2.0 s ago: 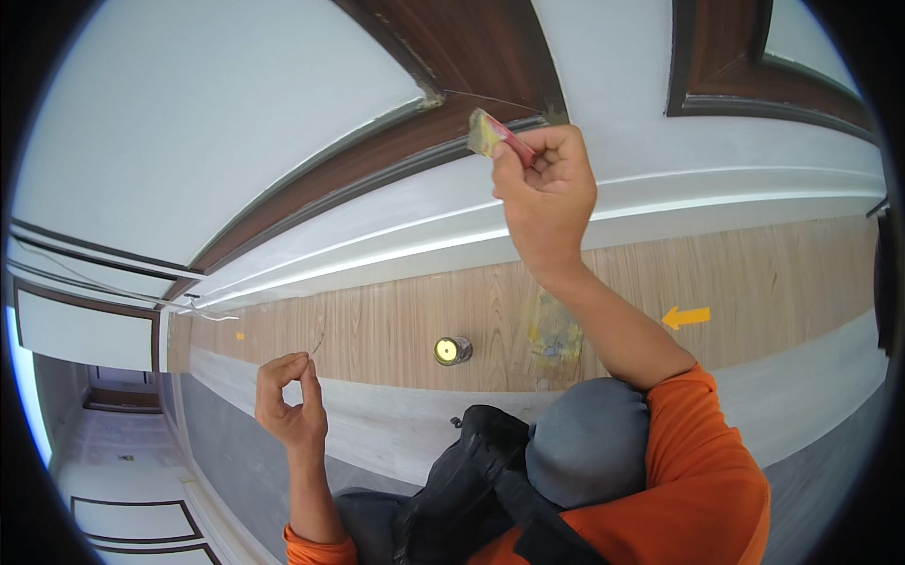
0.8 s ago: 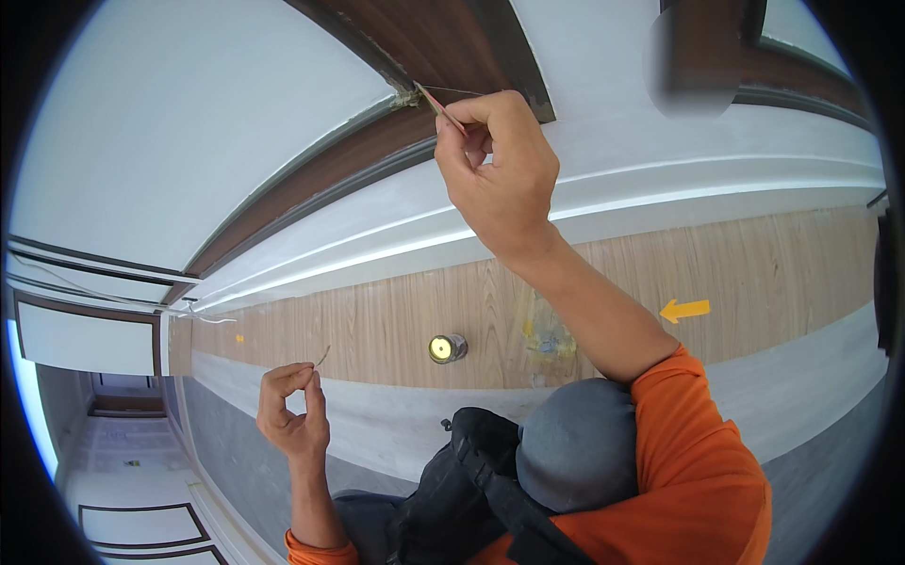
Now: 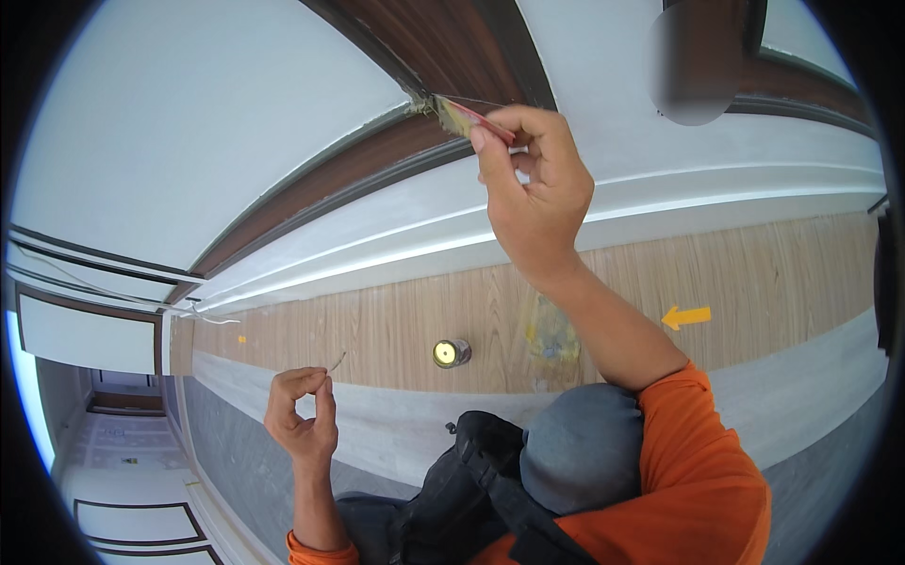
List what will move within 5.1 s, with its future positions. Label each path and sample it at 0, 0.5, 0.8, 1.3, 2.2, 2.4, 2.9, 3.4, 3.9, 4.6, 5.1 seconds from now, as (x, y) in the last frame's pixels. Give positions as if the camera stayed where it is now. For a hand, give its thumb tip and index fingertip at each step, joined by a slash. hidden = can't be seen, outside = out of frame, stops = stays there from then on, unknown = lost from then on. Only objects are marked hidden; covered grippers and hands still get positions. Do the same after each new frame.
wide red putty scraper card: (468, 120) (440, 125) (459, 115) (447, 127) (375, 311) (389, 321) (395, 338) (409, 364) (413, 326) (378, 313) (373, 310)
narrow gray and pink putty scraper: (335, 364) (337, 367) (341, 373) (379, 357) (371, 350) (379, 368) (396, 388) (404, 397) (362, 365) (341, 336) (348, 336)
left hand: (321, 380)/(318, 380) (321, 382)/(319, 383) (329, 386)/(323, 386) (367, 372)/(360, 370) (353, 369)/(368, 359) (357, 382)/(378, 370) (375, 395)/(399, 389) (383, 401)/(406, 397) (344, 380)/(364, 373) (336, 360)/(348, 347) (343, 359)/(355, 343)
right hand: (478, 131)/(487, 128) (453, 135)/(464, 140) (477, 128)/(490, 130) (462, 136)/(471, 135) (365, 280)/(366, 290) (367, 293)/(366, 307) (372, 313)/(376, 325) (378, 340)/(395, 339) (398, 306)/(410, 303) (395, 315)/(389, 308) (400, 311)/(379, 315)

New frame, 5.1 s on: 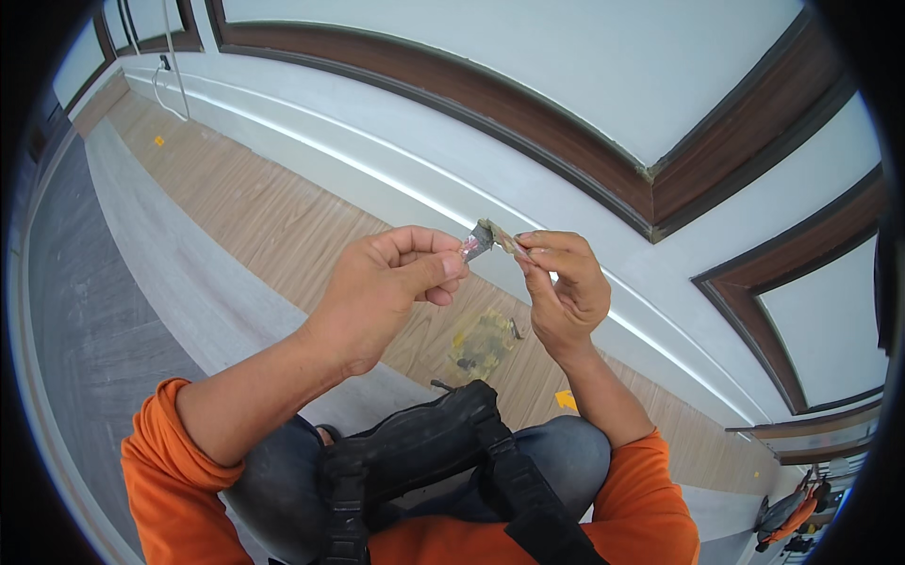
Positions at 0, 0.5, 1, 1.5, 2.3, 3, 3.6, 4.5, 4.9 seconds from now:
wide red putty scraper card: (508, 242) (511, 238) (654, 197) (672, 178) (669, 165) (652, 185) (663, 199) (663, 204) (652, 195)
narrow gray and pink putty scraper: (475, 243) (486, 245) (456, 256) (460, 260) (455, 261) (450, 262) (444, 259) (445, 256) (450, 264)
left hand: (457, 258)/(459, 251) (457, 259)/(458, 251) (439, 267)/(436, 263) (443, 271)/(436, 269) unknown
right hand: (520, 259)/(534, 253) (527, 243)/(531, 237) (664, 213)/(669, 209) (688, 185)/(686, 179) (685, 175)/(687, 168) (646, 200)/(650, 201) (657, 211)/(668, 215) (650, 208)/(658, 210) (649, 197)/(657, 200)

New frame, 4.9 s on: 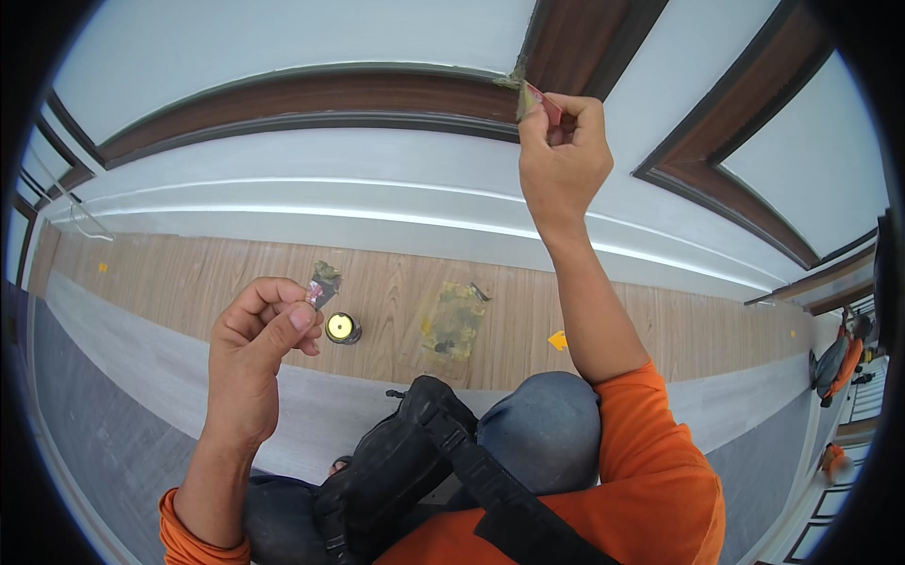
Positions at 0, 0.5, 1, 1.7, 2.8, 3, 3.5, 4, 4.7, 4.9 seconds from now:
wide red putty scraper card: (534, 102) (539, 99) (581, 59) (536, 155) (526, 87) (510, 104) (522, 116) (522, 120) (480, 138) (476, 118)
narrow gray and pink putty scraper: (322, 287) (330, 286) (332, 285) (381, 250) (347, 199) (346, 196) (343, 202) (363, 198) (374, 166) (350, 158)
left hand: (304, 303)/(304, 300) (310, 305)/(312, 297) (313, 305)/(315, 298) (356, 272)/(362, 270) (341, 207)/(333, 217) (343, 206)/(332, 215) (341, 206)/(330, 215) (355, 206)/(346, 212) (350, 192)/(369, 184) (332, 169)/(354, 171)
right hand: (533, 105)/(543, 104) (545, 101)/(547, 96) (584, 65)/(585, 56) (557, 132)/(545, 136) (532, 106)/(554, 100) (522, 124)/(537, 119) (531, 130)/(546, 126) (537, 134)/(544, 130) (491, 143)/(490, 142) (497, 122)/(493, 117)

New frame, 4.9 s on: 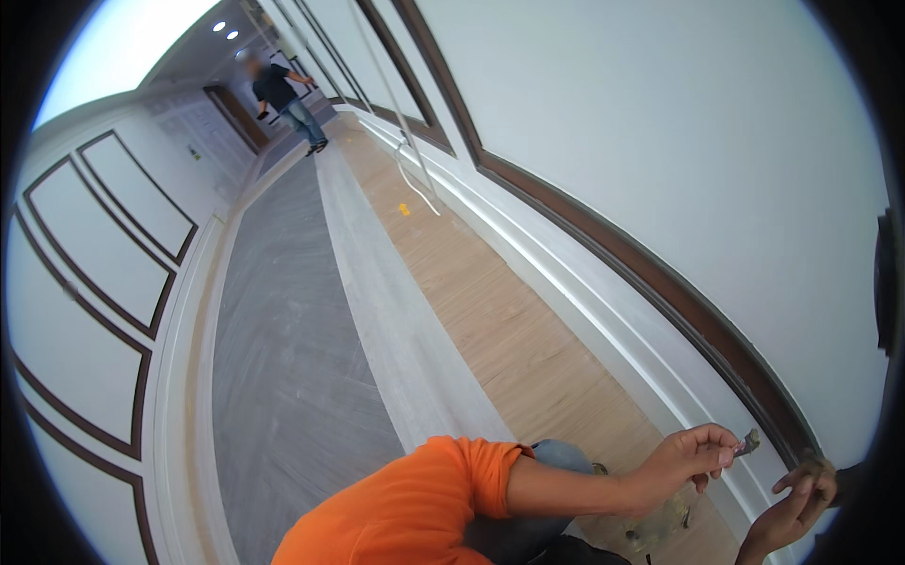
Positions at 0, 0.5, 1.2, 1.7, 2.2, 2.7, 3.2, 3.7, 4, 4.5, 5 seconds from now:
wide red putty scraper card: (812, 465) (809, 493) (810, 485) (829, 474) (810, 476) (810, 466) (814, 469) (814, 467) (804, 475) (816, 465) (826, 479)
narrow gray and pink putty scraper: (744, 446) (692, 447) (704, 533) (740, 535) (699, 495) (701, 494) (706, 486) (709, 494) (699, 505) (680, 486) (687, 487)
left hand: (731, 450)/(736, 451) (680, 459)/(689, 449) (682, 546)/(692, 526) (714, 545)/(721, 531) (675, 504)/(685, 490) (675, 501)/(683, 491) (682, 495)/(689, 485) (684, 502)/(692, 492) (675, 512)/(687, 499) (653, 507)/(672, 490) (657, 504)/(678, 497)
right hand: (814, 483)/(817, 473) (794, 503)/(798, 500) (797, 494)/(800, 489) (813, 488)/(819, 481) (801, 483)/(803, 478) (798, 472)/(798, 469) (801, 474)/(803, 473) (800, 476)/(802, 473) (793, 479)/(796, 476) (802, 470)/(804, 478) (815, 479)/(812, 494)

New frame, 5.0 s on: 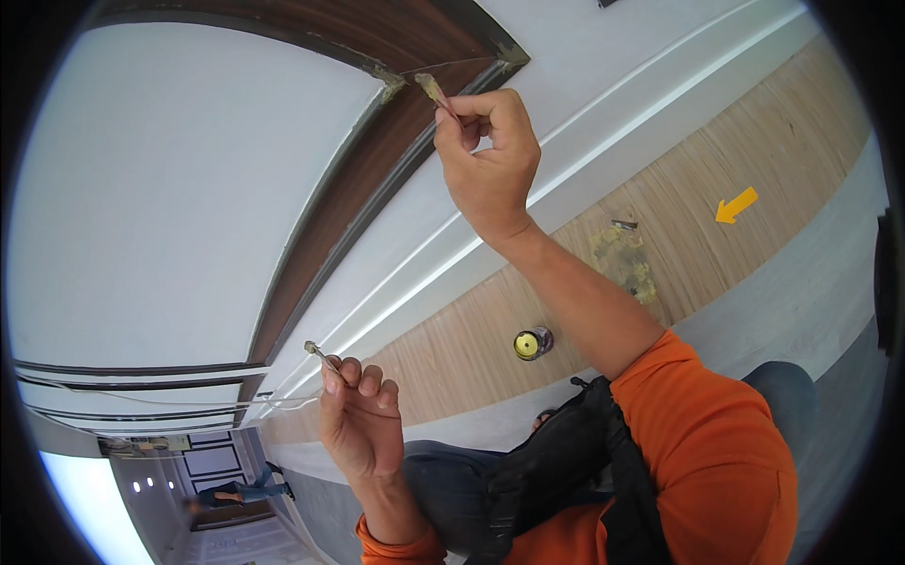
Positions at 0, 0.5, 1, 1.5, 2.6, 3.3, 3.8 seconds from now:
wide red putty scraper card: (436, 93) (429, 112) (438, 113) (444, 68) (434, 275) (454, 72) (429, 62)
narrow gray and pink putty scraper: (321, 356) (326, 354) (324, 363) (390, 322) (410, 298) (420, 324) (412, 353)
left hand: (330, 382)/(330, 362) (333, 378)/(334, 358) (327, 387)/(332, 369) (381, 345)/(389, 332) (406, 316)/(404, 309) (415, 340)/(404, 332) (409, 363)/(397, 355)
right hand: (442, 113)/(453, 111) (435, 129)/(447, 128) (449, 134)/(456, 126) (439, 57)/(457, 51) (455, 271)/(432, 265) (449, 63)/(486, 61) (409, 53)/(457, 43)

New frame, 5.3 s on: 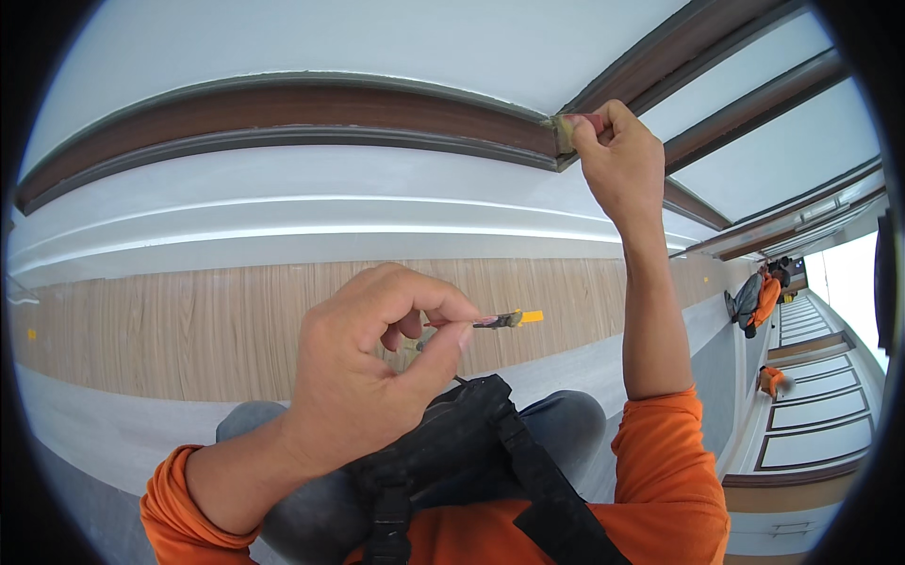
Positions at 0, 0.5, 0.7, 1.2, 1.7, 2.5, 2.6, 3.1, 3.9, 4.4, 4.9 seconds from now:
wide red putty scraper card: (573, 131) (573, 139) (569, 131) (576, 130) (572, 138) (585, 122) (574, 134) (555, 142) (576, 132) (580, 130) (565, 126)
narrow gray and pink putty scraper: (496, 322) (489, 319) (498, 322) (496, 331) (493, 329) (495, 332) (495, 333) (488, 335) (512, 355) (521, 386) (517, 384)
left hand: (450, 333)/(455, 321) (445, 328)/(453, 317) (451, 333)/(458, 322) (454, 339)/(458, 328) (448, 337)/(456, 327) (453, 341)/(460, 331) (452, 343)/(459, 333) (451, 345)/(455, 333) (479, 365)/(484, 353) (484, 389)/(492, 380) (478, 388)/(486, 379)
right hand: (573, 120)/(585, 137) (574, 129)/(587, 143) (569, 122)/(587, 136) (584, 121)/(594, 135) (581, 134)/(586, 147) (588, 124)/(598, 133) (580, 129)/(590, 138) (570, 144)/(562, 154) (582, 139)/(595, 150) (595, 131)/(597, 131) (577, 123)/(585, 126)

